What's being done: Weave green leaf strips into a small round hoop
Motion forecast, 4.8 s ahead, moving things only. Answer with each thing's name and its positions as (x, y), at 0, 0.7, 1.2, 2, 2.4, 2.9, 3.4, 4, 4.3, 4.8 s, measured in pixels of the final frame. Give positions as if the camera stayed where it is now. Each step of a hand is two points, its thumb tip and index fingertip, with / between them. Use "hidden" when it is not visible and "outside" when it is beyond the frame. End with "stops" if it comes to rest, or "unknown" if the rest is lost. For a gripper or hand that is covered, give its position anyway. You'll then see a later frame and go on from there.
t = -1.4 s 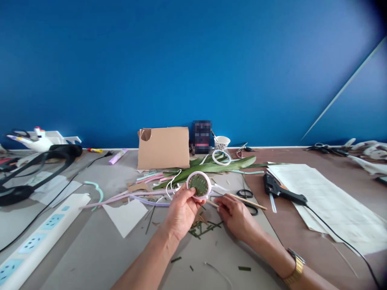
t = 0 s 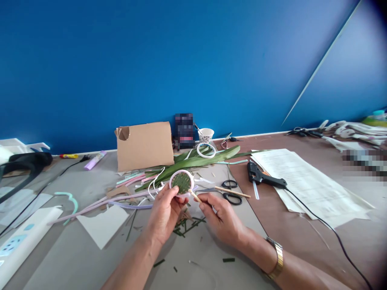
thin wooden stick: (199, 201) (199, 198) (199, 198) (206, 206) (209, 198) (203, 194) (202, 194) (194, 202) (192, 203) (190, 206)
right hand: (202, 204)/(193, 204) (203, 202)/(199, 208) (201, 201)/(196, 204) (202, 196)/(195, 203) (210, 196)/(202, 199) (202, 192)/(203, 203) (207, 199)/(202, 201) (204, 206)/(198, 208) (201, 207)/(196, 209) (199, 210)/(192, 209)

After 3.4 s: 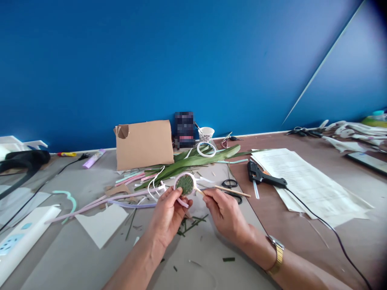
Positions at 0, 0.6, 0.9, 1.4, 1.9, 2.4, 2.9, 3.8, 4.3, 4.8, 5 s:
small pink hoop with woven green leaf strips: (185, 185) (185, 185) (184, 185) (185, 186) (185, 185) (184, 185) (185, 185) (194, 192) (195, 191) (198, 196) (200, 196)
thin wooden stick: (202, 193) (194, 201) (193, 202) (190, 206) (189, 206) (188, 208) (189, 203) hidden hidden (212, 183) (215, 183)
left hand: (183, 189)/(178, 192) (181, 188)/(178, 193) (182, 187)/(178, 192) (181, 188)/(179, 194) (185, 188)/(181, 193) (183, 189)/(181, 196) (185, 190)/(181, 192) (191, 193)/(192, 190) (190, 192)/(191, 189) (196, 193)/(198, 189) (199, 194)/(202, 190)
right hand: (207, 198)/(203, 200) (205, 205)/(198, 207) (202, 207)/(196, 208) (199, 210)/(192, 208) (199, 211)/(194, 214) (200, 213)/(193, 218) (198, 208)/(194, 212) (204, 205)/(198, 202) (203, 205)/(198, 212) (205, 187)/(210, 199) (204, 190)/(213, 198)

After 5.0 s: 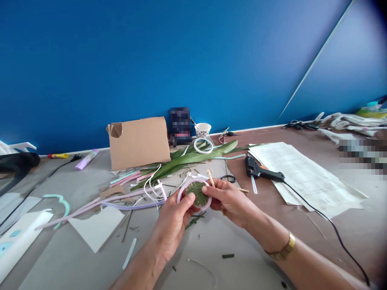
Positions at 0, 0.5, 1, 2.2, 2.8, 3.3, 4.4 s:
small pink hoop with woven green leaf strips: (197, 194) (200, 190) (202, 189) (201, 189) (201, 189) (202, 189) (205, 198)
thin wooden stick: (212, 180) (217, 178) (219, 178) (220, 178) (219, 178) (220, 178) (218, 190)
left hand: (195, 192)/(199, 188) (185, 187)/(187, 189) (196, 196)/(190, 198) (196, 197)/(191, 198) (197, 194)/(191, 199) (198, 193)/(188, 176) (201, 204)/(213, 203)
right hand: (200, 188)/(210, 196) (205, 185)/(213, 193) (205, 183)/(212, 189) (205, 182)/(211, 188) (205, 182)/(211, 188) (207, 182)/(214, 187) (204, 190)/(213, 193)

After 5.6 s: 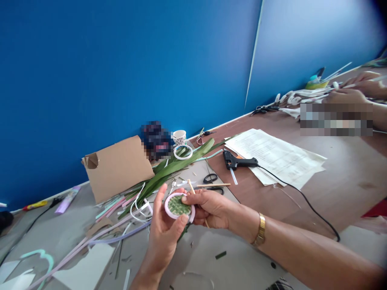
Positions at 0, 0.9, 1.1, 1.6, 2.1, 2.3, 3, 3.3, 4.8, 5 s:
small pink hoop with woven green leaf strips: (180, 207) (167, 202) (170, 202) (170, 202) (168, 201) (163, 200) (174, 203) (173, 202) (148, 198) (151, 198)
thin wooden stick: (195, 197) (189, 209) (192, 206) (187, 204) (188, 200) (193, 186) (183, 207) (187, 199) (185, 188) (184, 191)
left hand: (182, 210)/(164, 186) (167, 205)/(160, 190) (170, 206)/(164, 191) (173, 205)/(163, 193) (169, 201)/(162, 193) (161, 199)/(163, 193) (169, 199)/(175, 198) (165, 199)/(172, 198) (140, 196)/(148, 194) (143, 196)/(151, 193)
right hand: (181, 201)/(186, 200) (190, 207)/(176, 209) (189, 205)/(179, 209) (185, 204)/(184, 212) (184, 203)/(181, 202) (189, 193)/(183, 191) (187, 203)/(178, 209) (184, 204)/(178, 197) (187, 196)/(182, 194) (186, 198)/(181, 197)

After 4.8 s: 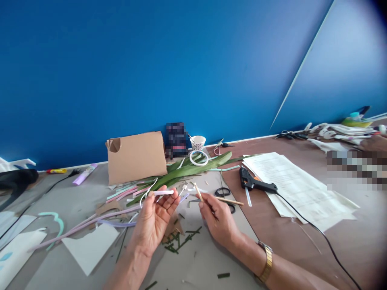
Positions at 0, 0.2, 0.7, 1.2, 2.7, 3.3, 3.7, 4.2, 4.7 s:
small pink hoop with woven green leaf strips: (163, 193) (166, 194) (174, 199) (176, 202) (192, 217) (179, 201) (179, 197) (185, 201) (187, 202)
thin wooden stick: (200, 194) (199, 196) (193, 204) (193, 212) (201, 200) (210, 199) (206, 198) (199, 199) (201, 199)
left hand: (157, 189)/(165, 189) (160, 191)/(167, 190) (177, 200)/(172, 190) (183, 209)/(169, 192) (195, 230)/(182, 198) (176, 200)/(174, 189) (170, 195)/(182, 201) (178, 197)/(188, 202) (177, 197)/(191, 198)
right hand: (201, 202)/(195, 199) (200, 204)/(194, 201) (196, 211)/(189, 219) (196, 218)/(188, 224) (201, 204)/(203, 215) (197, 212)/(196, 198) (200, 209)/(194, 196) (199, 206)/(194, 206) (201, 204)/(198, 209)

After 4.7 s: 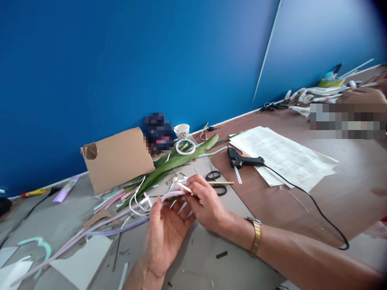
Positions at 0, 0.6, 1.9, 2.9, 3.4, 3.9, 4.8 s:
small pink hoop with woven green leaf strips: (173, 196) (178, 196) (178, 199) (178, 202) (175, 202) (172, 200) (183, 207)
thin wooden stick: (188, 189) (193, 186) (195, 183) (194, 184) (194, 179) (196, 178) (191, 201)
left hand: (162, 194)/(177, 192) (166, 197)/(177, 188) (169, 197)/(181, 193) (169, 201)/(181, 194) (164, 201)/(180, 195) (164, 200)/(175, 194) (184, 207)/(186, 205)
right hand: (189, 195)/(186, 200) (189, 191)/(187, 194) (188, 194)/(193, 194) (187, 195)/(192, 197) (186, 191)/(186, 193) (192, 182)/(186, 187) (190, 201)/(177, 203)

